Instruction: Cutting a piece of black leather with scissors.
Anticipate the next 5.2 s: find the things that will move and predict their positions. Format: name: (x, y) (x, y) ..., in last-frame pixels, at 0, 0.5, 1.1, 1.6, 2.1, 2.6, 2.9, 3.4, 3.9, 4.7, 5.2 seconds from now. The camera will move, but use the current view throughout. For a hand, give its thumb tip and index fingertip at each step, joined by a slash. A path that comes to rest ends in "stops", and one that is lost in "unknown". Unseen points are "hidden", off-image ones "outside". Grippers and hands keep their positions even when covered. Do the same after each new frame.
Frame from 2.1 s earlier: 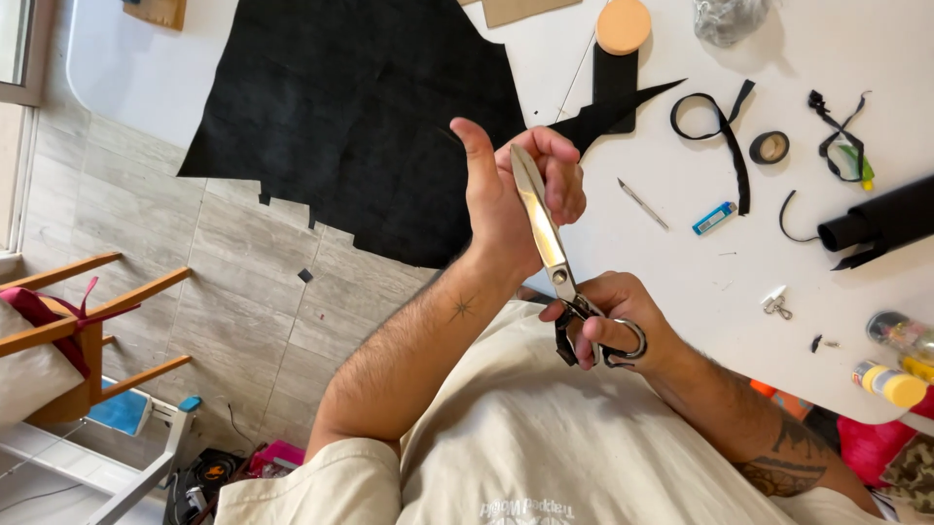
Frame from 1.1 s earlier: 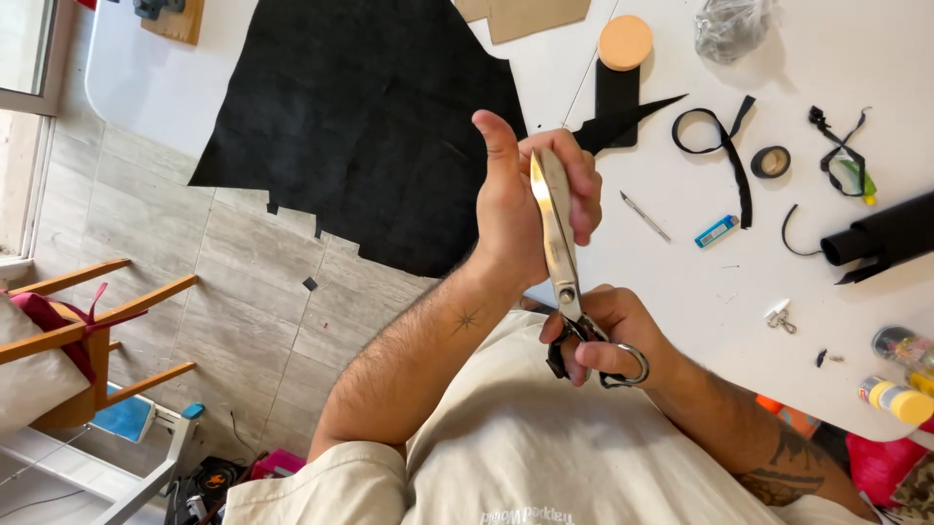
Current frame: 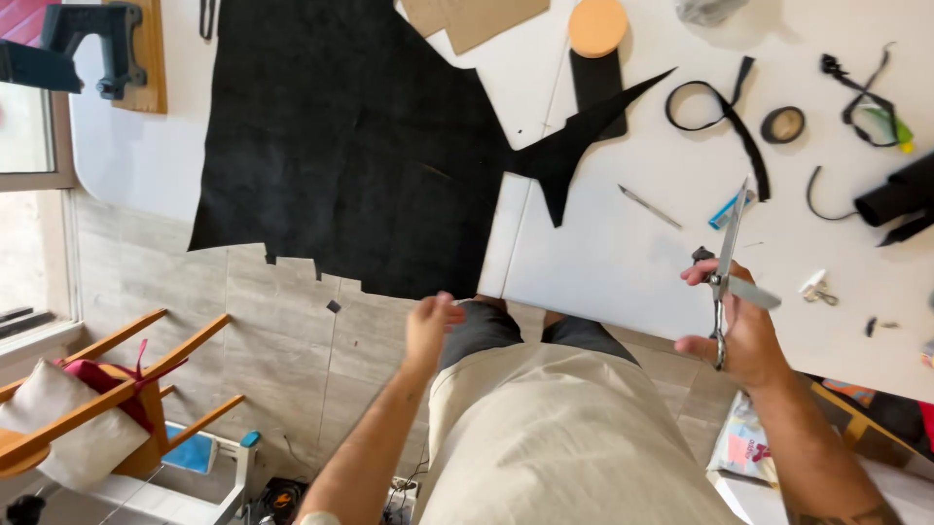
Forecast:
large metal scissors: (722, 277) (624, 274) (602, 273) (612, 285) (597, 333) (586, 325) (602, 308) (657, 326) (618, 456) (602, 389) (616, 379)
large black leather sheet: (347, 146) (347, 146) (347, 146) (347, 146) (347, 146) (347, 146) (347, 146) (347, 146) (528, 202) (428, 195) (436, 217)
left hand: (440, 293)/(450, 297) (551, 275)/(528, 243) (610, 330)/(607, 321) (613, 346)/(606, 332) (610, 394)/(619, 398) (615, 378)/(625, 379) (612, 371)/(614, 372) (525, 344)/(492, 328) (524, 324)/(530, 328) (590, 346)/(573, 328) (600, 355)/(579, 331)
right hand: (661, 339)/(693, 271) (644, 307)/(603, 281) (619, 298)/(578, 272) (616, 329)/(590, 292) (611, 365)/(568, 326) (596, 347)/(577, 342) (604, 329)/(586, 315) (645, 382)/(626, 328) (616, 500)/(598, 458) (579, 422)/(587, 410) (596, 398)/(601, 406)

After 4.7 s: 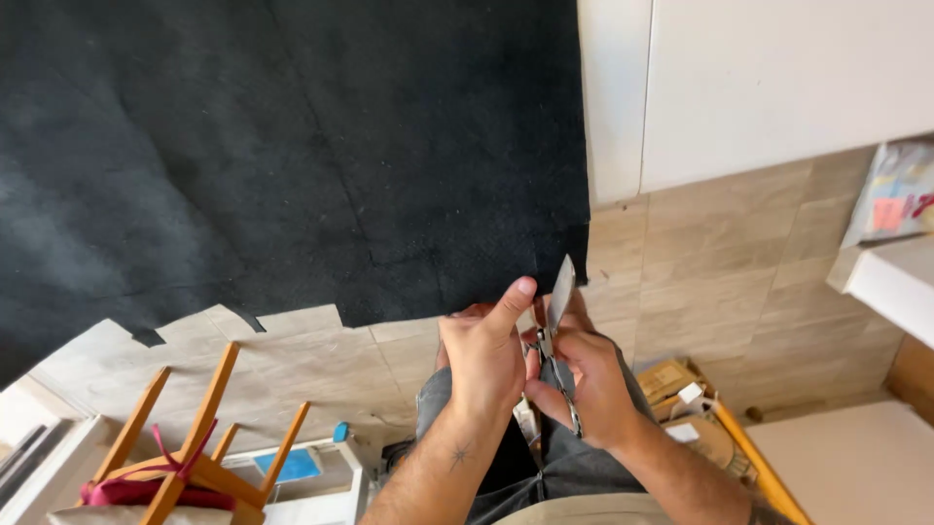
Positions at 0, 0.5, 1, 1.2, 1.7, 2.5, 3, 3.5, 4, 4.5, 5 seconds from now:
large metal scissors: (550, 341) (559, 330) (558, 329) (557, 331) (558, 330) (575, 311) (574, 317) (574, 300) (580, 292) (573, 294) (637, 328)
large black leather sheet: (292, 146) (363, 169) (385, 172) (385, 178) (375, 173) (383, 178) (378, 183) (369, 185) (374, 186) (363, 186) (280, 179)
left hand: (520, 292)/(501, 269) (540, 297)/(506, 273) (548, 291)/(516, 268) (549, 287)/(516, 265) (529, 287)/(507, 255) (541, 279)/(524, 274) (541, 285)/(523, 289) (538, 285)/(519, 275) (546, 288)/(516, 263) (544, 290)/(510, 266) (526, 296)/(490, 247)
right hand: (526, 393)/(533, 376) (529, 367)/(545, 371) (529, 369)/(548, 373) (532, 370)/(551, 378) (541, 377)/(542, 360) (546, 353)/(557, 351) (541, 361)/(548, 352) (542, 340)/(551, 335) (542, 337)/(556, 338) (533, 336)/(549, 340) (650, 385)/(649, 366)

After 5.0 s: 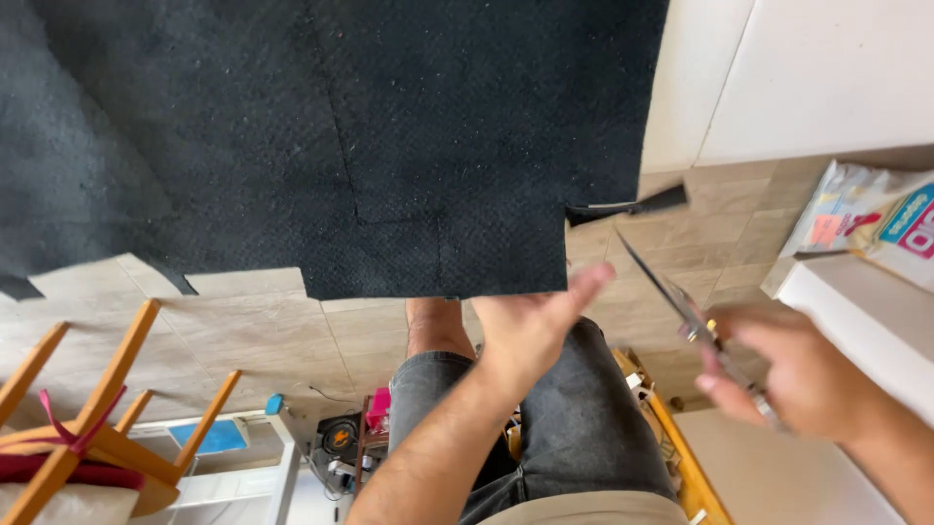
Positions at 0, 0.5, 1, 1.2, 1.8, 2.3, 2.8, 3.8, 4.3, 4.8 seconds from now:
large metal scissors: (698, 327) (827, 262) (751, 246) (744, 244) (736, 245) (754, 216) (756, 224) (756, 218) (920, 386) (713, 351)
large black leather sheet: (321, 134) (381, 161) (450, 145) (449, 146) (450, 151) (451, 154) (457, 149) (455, 136) (445, 98) (422, 104)
left hand: (600, 290)/(557, 230) (598, 261)/(578, 250) (660, 273)/(615, 339) (656, 274)/(628, 313) (651, 275)/(626, 300) (654, 243)/(637, 268) (663, 263)/(635, 265) (667, 265)/(635, 275) (611, 280)/(626, 300) (590, 264)/(619, 294)
right hand: (709, 389)/(710, 368) (912, 316)/(843, 282) (820, 298)/(779, 266) (815, 290)/(772, 260) (809, 281)/(769, 252) (830, 260)/(780, 235) (839, 274)/(790, 240) (847, 269)/(786, 234) (905, 461)/(869, 424) (711, 418)/(672, 381)

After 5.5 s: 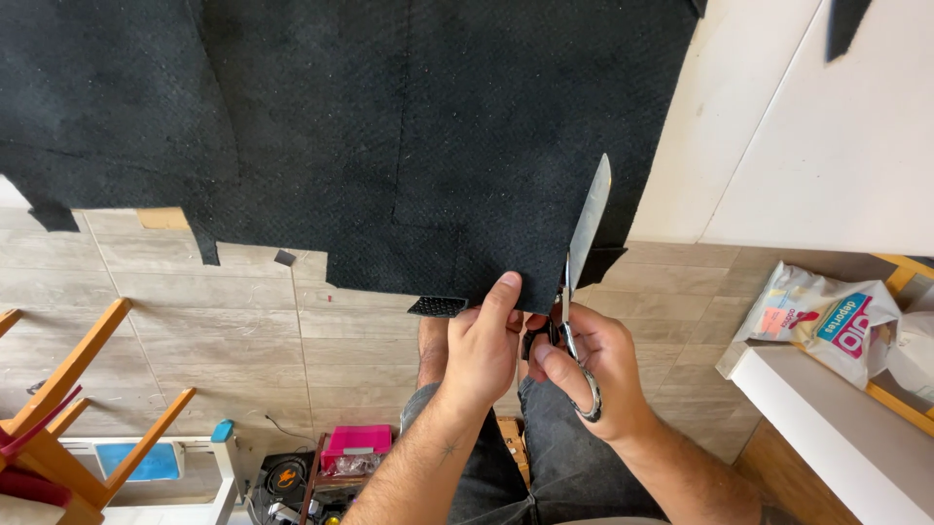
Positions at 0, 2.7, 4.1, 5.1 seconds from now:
large metal scissors: (566, 303) hidden (639, 481) (634, 412)
large black leather sheet: (350, 124) (452, 177) (452, 177) (414, 259)
small thin black leather scrap: hidden hidden (507, 376) (525, 384)
left hand: (502, 284)/(521, 312) (548, 345)/(564, 368) (510, 393)/(497, 362) (552, 406)/(555, 405)

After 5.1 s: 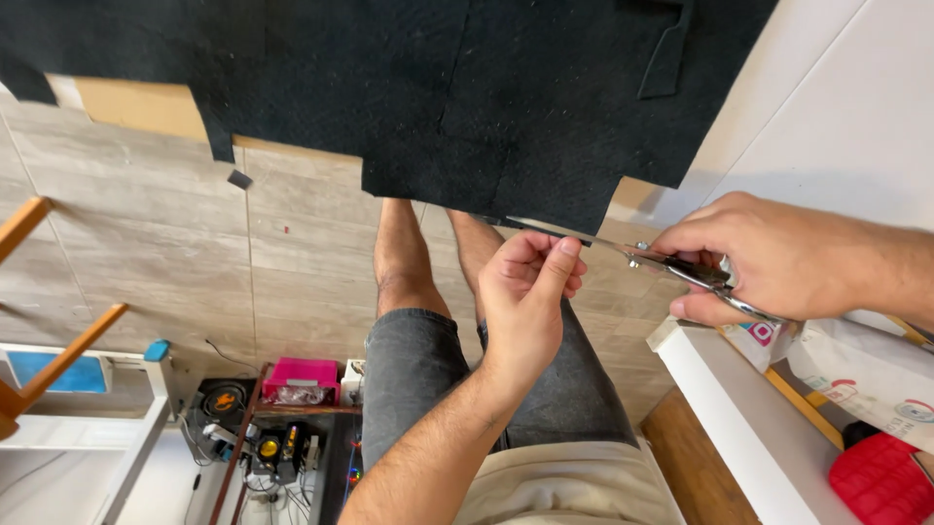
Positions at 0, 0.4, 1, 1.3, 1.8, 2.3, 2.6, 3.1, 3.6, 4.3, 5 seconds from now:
large metal scissors: (651, 258) (654, 258) (676, 255) (690, 259) (665, 255) (683, 266) (689, 275) (678, 284) (684, 288) (680, 276) (658, 258)
large black leather sheet: (401, 73) (459, 99) (511, 107) (525, 108) (563, 118) (566, 127) (563, 136) (576, 148) (581, 153) (592, 128) (583, 123)
small thin black leather scrap: (537, 227) (533, 231) (530, 219) (531, 217) (548, 223) (548, 228) (539, 239) (535, 266) (541, 268) (553, 261) (552, 260)
left hand: (569, 248)/(570, 250) (574, 250)/(573, 250) (574, 238)/(572, 246) (557, 235)/(560, 236) (576, 242)/(579, 242) (575, 250)/(575, 253) (554, 247)/(509, 220) (567, 267)/(512, 258) (572, 269)/(511, 262) (568, 257)/(509, 247) (564, 256)/(503, 248)
right hand: (682, 316)/(663, 274) (683, 309)/(673, 276) (710, 297)/(690, 262) (717, 301)/(698, 267) (697, 303)/(684, 265) (714, 309)/(695, 275) (720, 318)/(702, 279) (708, 338)/(690, 289) (714, 336)/(695, 296) (712, 337)/(692, 284) (681, 319)/(663, 263)

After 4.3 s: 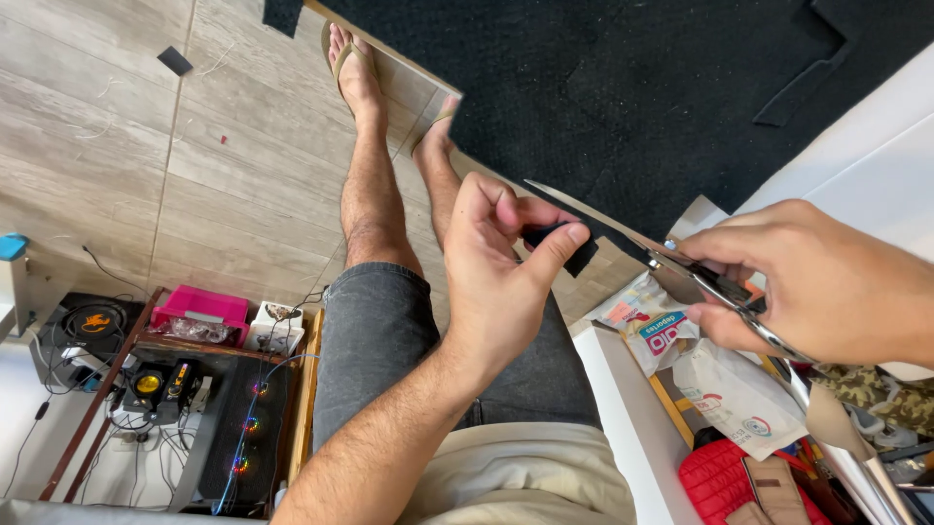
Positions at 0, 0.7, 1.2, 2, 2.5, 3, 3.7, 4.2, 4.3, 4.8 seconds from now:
large metal scissors: (674, 261) (660, 242) (620, 330) (571, 301) (579, 284) (581, 279) (574, 276) (582, 277) (583, 277) (592, 280)
large black leather sheet: (635, 90) (631, 83) outside outside outside (560, 6) outside (599, 8) (600, 11) (614, 21)
small thin black leather scrap: (562, 244) (564, 243) (515, 242) hidden hidden hidden hidden hidden hidden hidden
left hand: (575, 238)/(513, 224) (575, 239)/(508, 226) (509, 265)/(480, 225) (627, 245)/(641, 251) (627, 268)/(635, 260) (669, 277)/(641, 269) (636, 270)/(645, 264) (705, 300)/(660, 288) (707, 300)/(662, 290) (706, 313)/(658, 300)
right hand: (702, 325)/(684, 269) (678, 308)/(664, 247) (631, 367)/(617, 330) (555, 362)/(548, 327) (560, 348)/(551, 317) (559, 338)/(554, 328) (547, 343)/(549, 320) (556, 332)/(553, 314) (555, 333)/(552, 316) (562, 329)/(561, 309)

